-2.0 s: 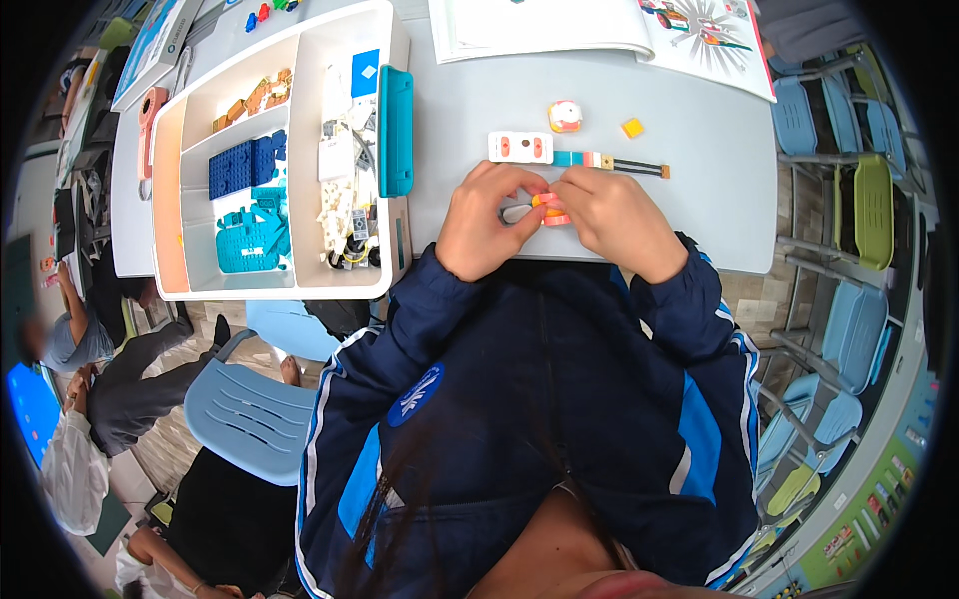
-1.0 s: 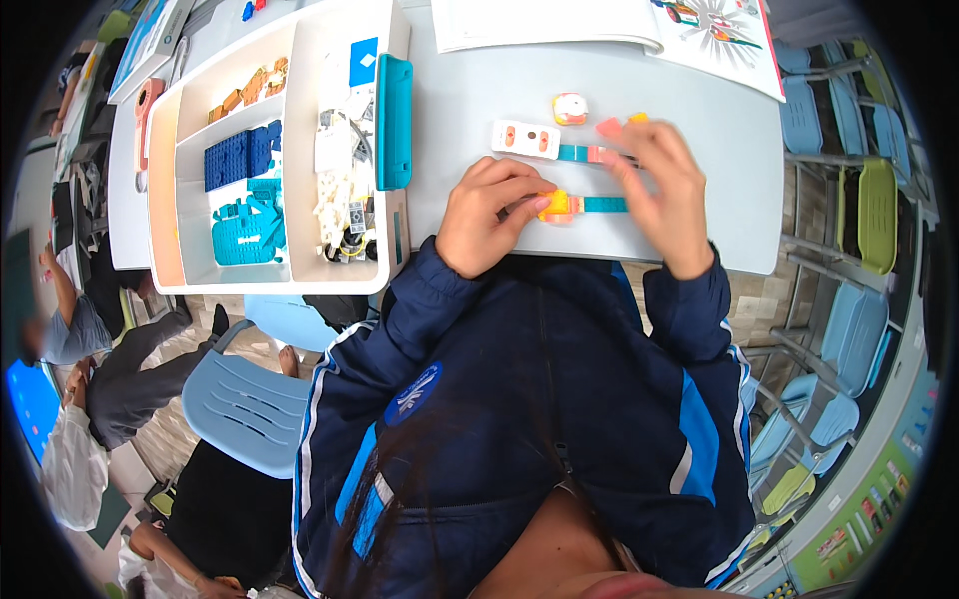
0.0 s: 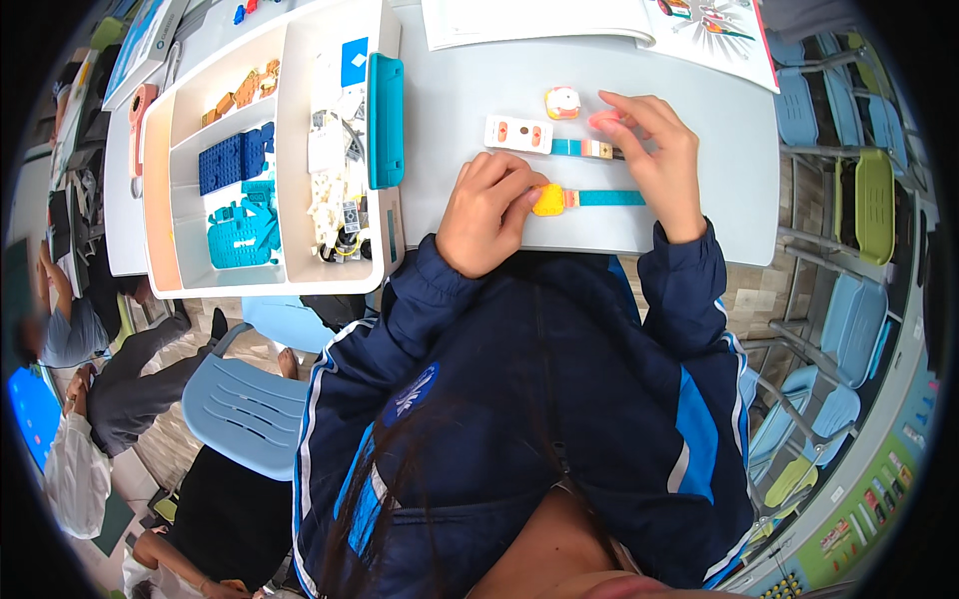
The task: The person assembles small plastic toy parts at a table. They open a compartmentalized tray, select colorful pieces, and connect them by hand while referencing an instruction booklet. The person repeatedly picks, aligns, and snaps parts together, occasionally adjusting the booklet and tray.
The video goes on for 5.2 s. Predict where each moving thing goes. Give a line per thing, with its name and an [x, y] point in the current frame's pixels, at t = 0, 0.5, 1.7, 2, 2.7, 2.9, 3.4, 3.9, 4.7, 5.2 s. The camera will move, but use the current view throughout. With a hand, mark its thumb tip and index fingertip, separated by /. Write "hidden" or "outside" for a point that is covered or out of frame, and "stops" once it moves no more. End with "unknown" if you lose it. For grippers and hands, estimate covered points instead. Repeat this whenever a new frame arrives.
long teal plate: [602, 198] [586, 202] [575, 179] [588, 177] [588, 177] [588, 177] [588, 177] [588, 177] [588, 177] [605, 172]
cream cube brick: [569, 198] [572, 200] [609, 182] [575, 230] [559, 230] [564, 243] [549, 177] [531, 115] [526, 94] [526, 94]
small pink tile: [577, 198] [580, 200] [599, 181] [578, 232] [572, 230] [574, 237] [572, 239] [626, 131] stops
pink curved piece: [604, 118] [579, 123] stops
left hand: [533, 196]/[543, 184] [551, 220]/[555, 186] [549, 201]/[553, 171] [561, 209]/[569, 238] [572, 243]/[563, 234] [578, 255]/[565, 243] [566, 251]/[555, 246] [534, 135]/[528, 110] [513, 98]/[517, 66] [503, 206]/[503, 183]
right hand: [614, 126]/[608, 106] [574, 217]/[573, 182] [604, 195]/[612, 163] [567, 232]/[581, 212] [567, 241]/[567, 214] [567, 249]/[566, 227] [566, 236]/[564, 225] [634, 135]/[632, 121] [643, 149]/[629, 134] [530, 217]/[534, 182]

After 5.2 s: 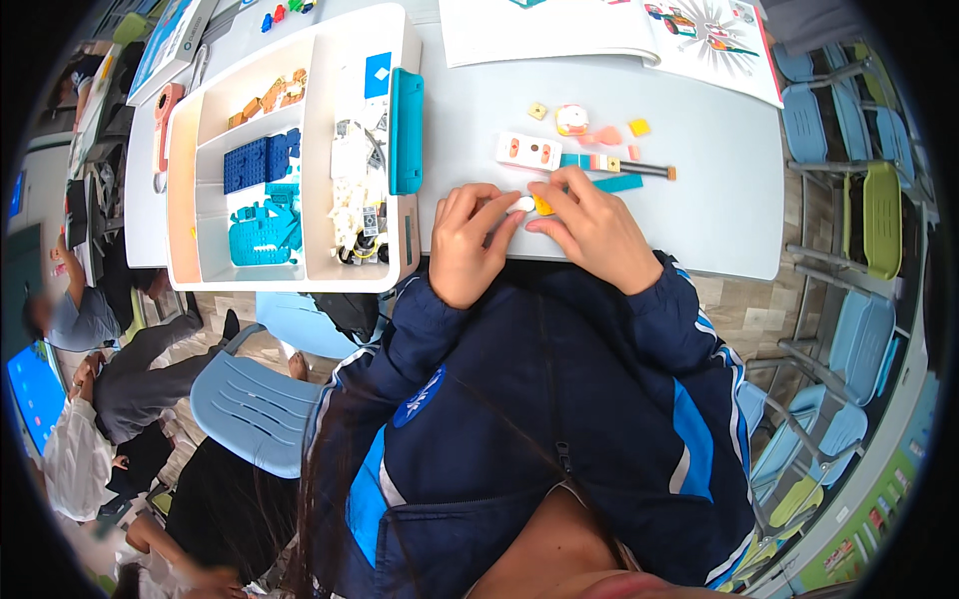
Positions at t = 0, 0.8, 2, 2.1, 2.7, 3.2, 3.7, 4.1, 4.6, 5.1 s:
long teal plate: [611, 186] [552, 208] [560, 217] [562, 217] [562, 207] [565, 203] [573, 201] stops
yellow rounded square plate: [544, 202] [569, 198] [582, 179] stops
white oval tile: [523, 204] [524, 210] [525, 212] [526, 208] [592, 167] [590, 178] [590, 194] [589, 198] [587, 199] [596, 200]
left hand: [514, 217]/[514, 195] [517, 218]/[524, 202] [527, 222]/[528, 200] [531, 220]/[529, 193] [571, 226]/[573, 180] [554, 232]/[564, 183] [540, 238]/[562, 194] [530, 251]/[563, 200] stops
right hand: [539, 227]/[543, 194] [566, 219]/[569, 191] [555, 225]/[562, 209] [554, 224]/[560, 206] [582, 193]/[589, 150] [579, 193]/[583, 155] [581, 205]/[579, 162] [578, 217]/[576, 173] [574, 215]/[575, 177] [586, 211]/[579, 177]

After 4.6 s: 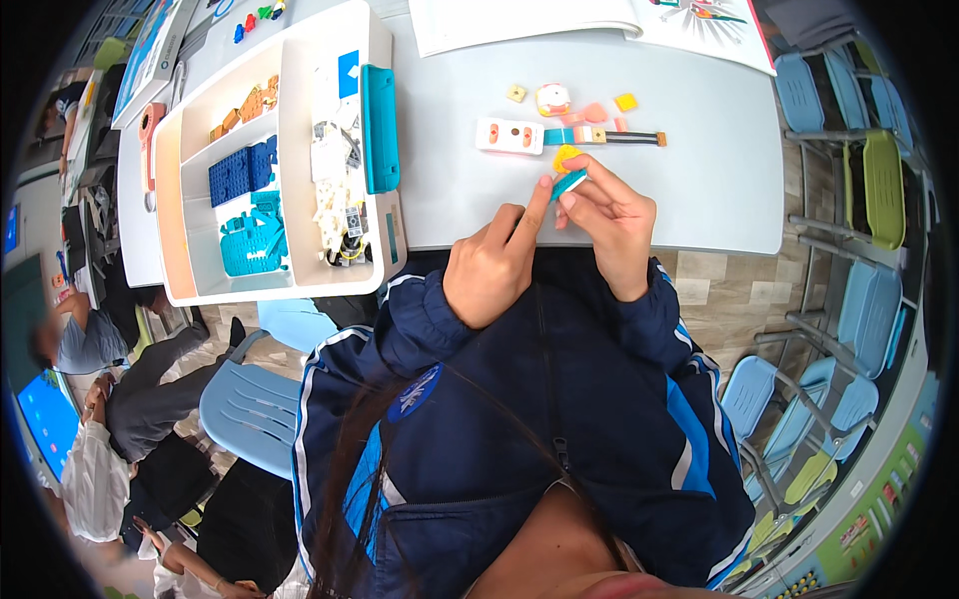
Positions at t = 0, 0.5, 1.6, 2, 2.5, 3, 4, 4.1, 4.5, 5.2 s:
long teal plate: [560, 189] [564, 187] [494, 176] [493, 180] [500, 187] [499, 191] [540, 225] [542, 231] [243, 217] [244, 257]
white oval tile: [575, 181] [585, 182] [617, 162] stops
thin teal plate: hidden hidden [573, 188] [550, 192] [548, 200] [570, 179] [539, 187] [538, 186] [233, 183] [241, 235]
left hand: [518, 231]/[547, 179] [519, 236]/[549, 183] [488, 171]/[491, 155] [502, 174]/[516, 148] [509, 180]/[521, 162] [513, 188]/[525, 166] [554, 250]/[557, 188] [557, 254]/[563, 193] [272, 234]/[284, 203] [246, 272]/[242, 245]
right hand: [564, 199]/[562, 158] [577, 193]/[567, 158] [578, 203]/[584, 164] [566, 204]/[554, 174] [573, 210]/[555, 180] [587, 198]/[582, 172] [538, 224]/[546, 204] [538, 226]/[548, 207] [571, 197]/[574, 182] [628, 172]/[632, 169]

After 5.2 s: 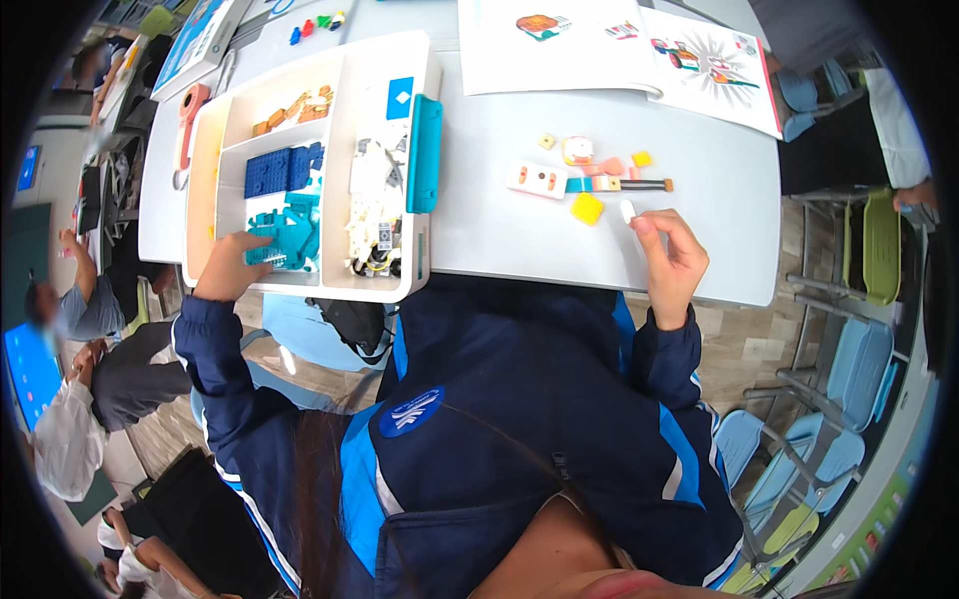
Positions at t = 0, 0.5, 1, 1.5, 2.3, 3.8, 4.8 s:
short teal brick: [578, 184] [579, 185] [613, 195] [551, 229] [539, 231] [548, 234] [547, 237]
pair of black axles: [641, 184] [624, 187] [662, 215] hidden hidden [600, 249] hidden
small pink tile: [598, 184] [597, 184] [632, 199] [582, 233] [572, 230] [618, 226] hidden
cream brick with axle hole: [614, 184] [613, 184] [649, 206] [598, 241] hidden [587, 242] hidden
small white connector: [605, 183] [604, 183] [640, 202] [590, 236] hidden [576, 239] [578, 237]
left hand: [266, 270]/[266, 243] [476, 310]/[498, 287] [599, 192]/[600, 186] [566, 217]/[575, 248] [556, 220]/[561, 245] [557, 218]/[559, 251] [566, 228]/[560, 255]
right hand: [636, 223]/[640, 220] [607, 198]/[611, 177] [631, 217]/[640, 193] [583, 243]/[591, 225] [575, 230]/[578, 227] [626, 224]/[613, 208] [578, 241]/[582, 227]

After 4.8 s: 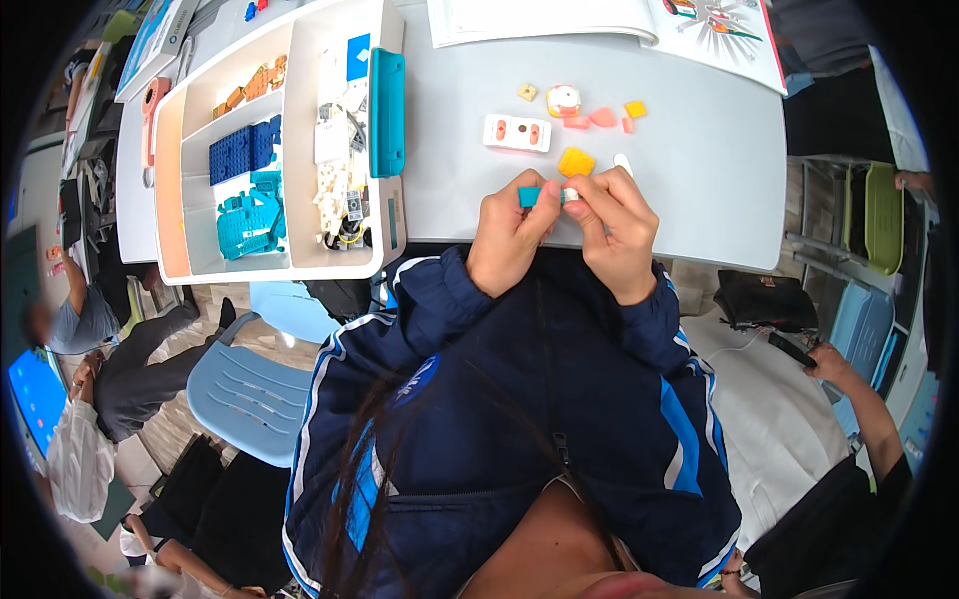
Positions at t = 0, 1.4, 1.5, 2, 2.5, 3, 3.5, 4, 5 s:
short teal brick: [533, 196] [553, 205] [547, 206] [500, 188] hidden hidden hidden hidden [526, 240]
pair of black axles: hidden [615, 167] [609, 168] [589, 192] [571, 221] [576, 251] [578, 257] [561, 199] [613, 193]
small brown brick: hidden [646, 143] [634, 143] [635, 191] [612, 219] [603, 246] [608, 252] [659, 212] hidden
cream brick with axle hole: hidden hidden hidden [541, 190] hidden hidden hidden hidden [559, 219]
small white connector: [569, 195] [577, 209] [573, 209] [524, 190] hidden hidden hidden hidden [543, 229]
left hand: [556, 185]/[550, 214] [561, 214]/[560, 187] [554, 210]/[554, 186] [500, 179]/[519, 193] [569, 249]/[574, 203] [561, 262]/[549, 269] [562, 265]/[550, 285] [533, 209]/[552, 238] [573, 230]/[580, 201]
right hand: [570, 199]/[573, 183] [588, 189]/[571, 215] [586, 192]/[568, 216] [612, 198]/[615, 176] [588, 228]/[594, 205] [582, 259]/[593, 233] [582, 266]/[596, 239] [674, 218]/[640, 191] [595, 195]/[568, 200]

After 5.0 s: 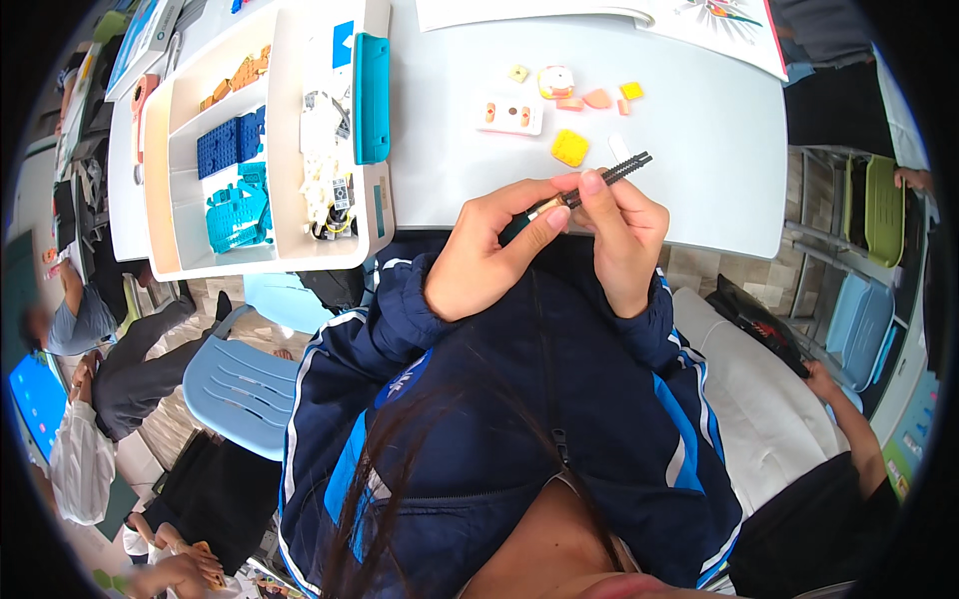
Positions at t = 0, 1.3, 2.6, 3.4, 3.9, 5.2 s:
short teal brick: [517, 226] hidden [538, 167] [559, 156] [543, 149] [550, 153]
pair of black axles: [608, 177] [585, 160] [333, 159] stops
cream brick with axle hole: [551, 204] hidden [564, 175] [578, 152] [560, 140] hidden
small white connector: [535, 214] hidden hidden [581, 158] [585, 166] hidden
left hand: [566, 215]/[574, 185] [568, 169]/[579, 166] [538, 185]/[556, 160] [541, 179]/[560, 139] [533, 147]/[548, 130] [531, 161]/[544, 141]
right hand: [588, 178]/[561, 184] [547, 205]/[527, 222] [618, 149]/[601, 151] [565, 165]/[557, 177] [596, 159]/[567, 173] [572, 158]/[549, 174]

